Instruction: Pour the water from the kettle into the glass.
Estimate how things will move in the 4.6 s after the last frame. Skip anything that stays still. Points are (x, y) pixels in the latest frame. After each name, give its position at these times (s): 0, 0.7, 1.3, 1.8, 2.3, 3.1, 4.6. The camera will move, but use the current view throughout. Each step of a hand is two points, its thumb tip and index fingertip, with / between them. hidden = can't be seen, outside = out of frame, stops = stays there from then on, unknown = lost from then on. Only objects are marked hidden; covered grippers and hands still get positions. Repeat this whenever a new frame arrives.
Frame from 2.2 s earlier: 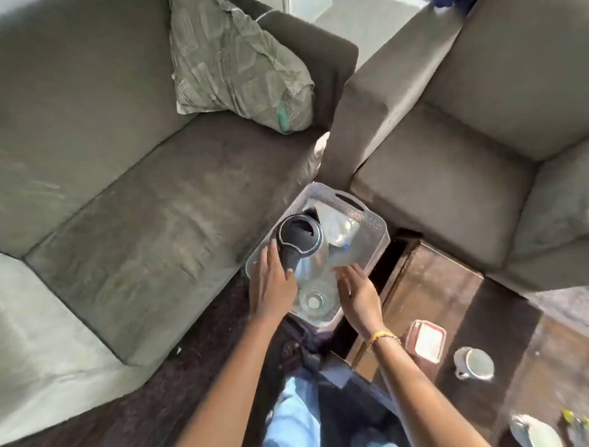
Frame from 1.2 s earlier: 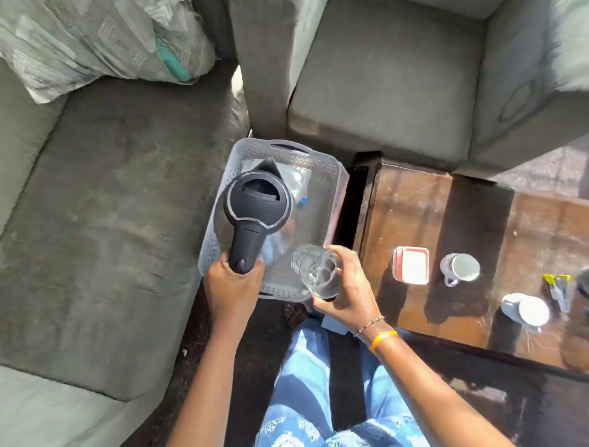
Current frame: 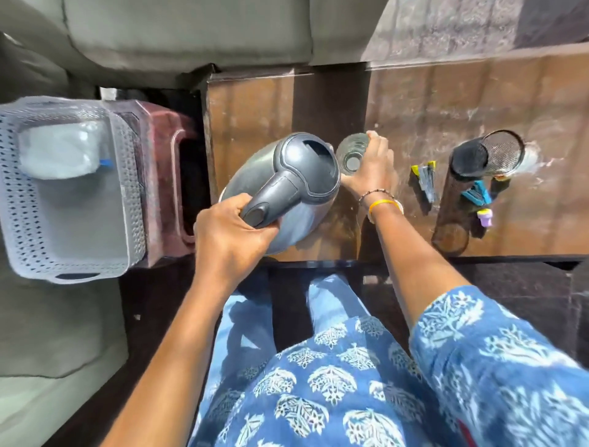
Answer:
steel kettle with black lid: (283, 189) (304, 202) (321, 207) (310, 208) (313, 215) (314, 221) (315, 224)
clear drinking glass: (353, 154) (350, 166) stops
left hand: (271, 220)/(249, 227) (297, 229)/(271, 240) (320, 226)/(293, 240) (312, 226)/(287, 238) (314, 232)/(292, 247) (316, 234)/(294, 247) (319, 235)/(301, 248)
right hand: (337, 173)/(371, 132) (353, 187)/(369, 147) (358, 188)/(370, 151) (358, 188)/(371, 152) (359, 187)/(371, 151) (363, 191)/(372, 151) (362, 193)/(373, 152)

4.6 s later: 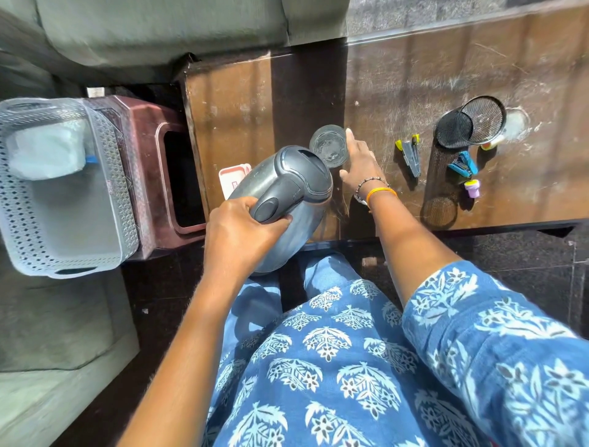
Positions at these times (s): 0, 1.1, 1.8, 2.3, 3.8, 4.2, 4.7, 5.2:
steel kettle with black lid: (283, 201) (284, 204) (283, 205) (284, 204) (291, 196) (276, 188) (131, 188) (71, 183)
left hand: (289, 212)/(271, 226) (290, 217)/(270, 231) (289, 218)/(266, 235) (292, 216)/(272, 229) (298, 221)/(277, 211) (250, 241)/(224, 239) outside outside
right hand: (343, 171)/(351, 129) (349, 174)/(352, 130) (350, 175)/(352, 130) (350, 176)/(352, 130) (350, 176)/(350, 132) (312, 147)/(311, 137) (131, 191)/(122, 186) (100, 192)/(115, 179)

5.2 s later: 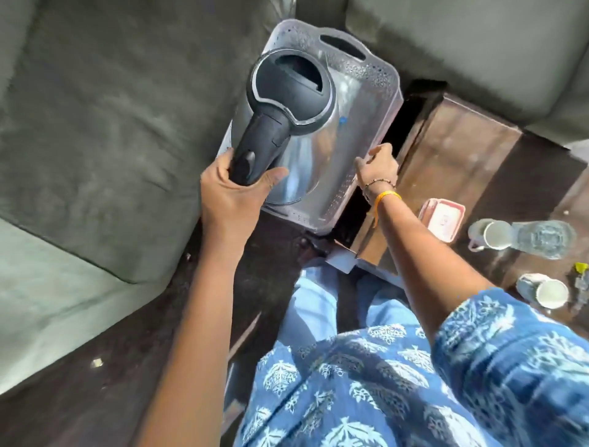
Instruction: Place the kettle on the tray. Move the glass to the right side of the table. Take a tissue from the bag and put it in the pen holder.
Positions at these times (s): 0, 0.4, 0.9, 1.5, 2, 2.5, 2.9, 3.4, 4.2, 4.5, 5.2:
steel kettle with black lid: (287, 122) (284, 126) (285, 126) (261, 140) stops
clear drinking glass: (543, 239) (543, 239) (543, 239) (543, 239) (539, 236) (542, 230) (578, 216) (587, 218) stops
clear zip bag with blue seal: (344, 97) (344, 97) (344, 97) (344, 97) (344, 97) (344, 97) (344, 97) (344, 97) (344, 97) (322, 83) (496, 183)
left hand: (288, 166)/(261, 164) (279, 157)/(258, 151) (275, 169)/(247, 160) (430, 231)/(433, 229) (550, 275)/(554, 277) (581, 255)/(580, 257) outside outside (325, 170)/(334, 166) (326, 172)/(337, 171) (462, 204)/(469, 182)
right hand: (359, 158)/(372, 154) (367, 157)/(374, 154) (369, 157)/(375, 153) (441, 194)/(441, 189) (543, 250)/(565, 231) (548, 247)/(569, 215) (586, 233)/outside (574, 217)/outside (322, 136)/(332, 122) (333, 108)/(336, 105) (542, 149)/(549, 142)

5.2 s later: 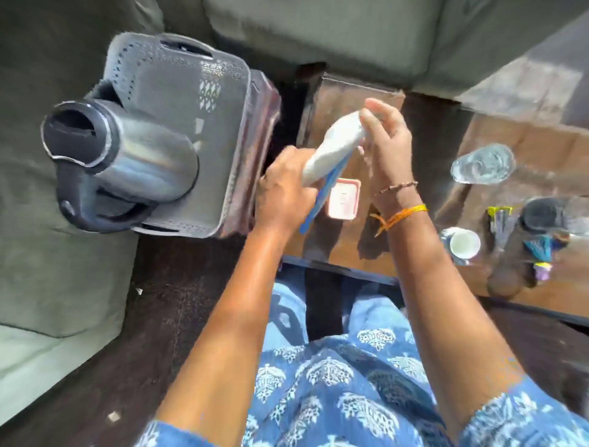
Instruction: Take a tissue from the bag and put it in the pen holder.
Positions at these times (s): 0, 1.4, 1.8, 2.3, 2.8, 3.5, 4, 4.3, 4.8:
clear zip bag with blue seal: (331, 157) (483, 224) (475, 221) (488, 233) (466, 242) (457, 268) (483, 270) (535, 257) (544, 251)
white tissue: hidden (510, 240) (477, 241) (467, 223) (476, 251) (543, 230) (561, 237) outside outside
left hand: (311, 185)/(316, 160) (495, 225)/(494, 226) (490, 228)/(497, 234) (489, 239)/(499, 244) (472, 238)/(486, 235) (501, 229)/(510, 240) (547, 242)/(542, 252) (582, 255)/(567, 254) (584, 256)/(583, 254)
right hand: (360, 113)/(362, 104) (545, 233)/(531, 217) (486, 233)/(472, 212) (460, 240)/(448, 230) (470, 232)/(464, 219) (536, 240)/(548, 195) (543, 230)/(558, 220) outside outside

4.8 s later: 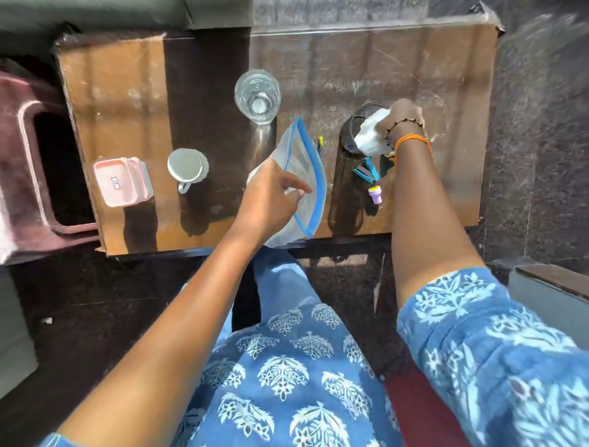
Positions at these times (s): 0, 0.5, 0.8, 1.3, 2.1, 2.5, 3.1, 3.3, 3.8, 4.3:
clear zip bag with blue seal: (294, 184) (303, 170) (300, 166) (287, 171) (241, 186) (247, 183) stops
white tissue: (372, 133) (369, 121) (367, 128) (374, 130) (374, 130) (374, 131) (374, 122) (369, 122) (375, 126) (359, 114)
black mesh pen holder: (361, 132) (361, 132) (361, 132) (361, 132) (361, 132) (361, 132) (361, 132) (361, 132) (362, 128) (344, 117)
left hand: (303, 182)/(312, 179) (312, 170)/(320, 169) (311, 164)/(320, 167) (305, 162)/(311, 156) (286, 193)/(295, 193) (316, 185)/(322, 186) (326, 174)/(332, 177) (326, 170)/(332, 173) (334, 166)/(338, 167) (301, 159)/(304, 153)
right hand: (383, 122)/(390, 118) (384, 117)/(390, 106) (380, 162)/(375, 126) (280, 233)/(288, 203) (277, 225)/(284, 219) (377, 122)/(385, 148) (398, 130)/(397, 115) (380, 126)/(384, 117) (388, 149)/(388, 138) (367, 129)/(366, 130)

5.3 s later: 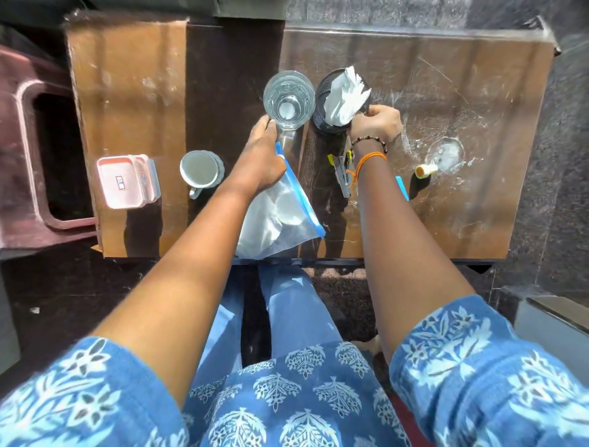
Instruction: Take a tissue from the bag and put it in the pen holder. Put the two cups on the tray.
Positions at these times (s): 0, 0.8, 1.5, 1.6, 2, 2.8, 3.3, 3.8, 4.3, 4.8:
clear zip bag with blue seal: (276, 210) (250, 206) (254, 200) stops
white cup: (202, 170) (202, 170) (200, 168) (197, 169) (190, 179) (241, 189) (227, 185) outside outside outside
white cup: (290, 208) (290, 208) (290, 208) (290, 208) (290, 208) (297, 199) (293, 171) outside outside outside
left hand: (277, 156)/(272, 115) (228, 235)/(237, 221) (124, 218)/(136, 216) (133, 221)/(148, 221) (183, 209)/(186, 210) (235, 209)/(236, 215) (221, 209)/(222, 215) outside outside outside
right hand: (362, 119)/(357, 126) (281, 195)/(300, 177) (195, 181)/(208, 181) (196, 178)/(199, 191) (194, 194)/(193, 209) (310, 194)/(313, 193) (323, 167)/(324, 167) (21, 161)/(26, 174) outside outside

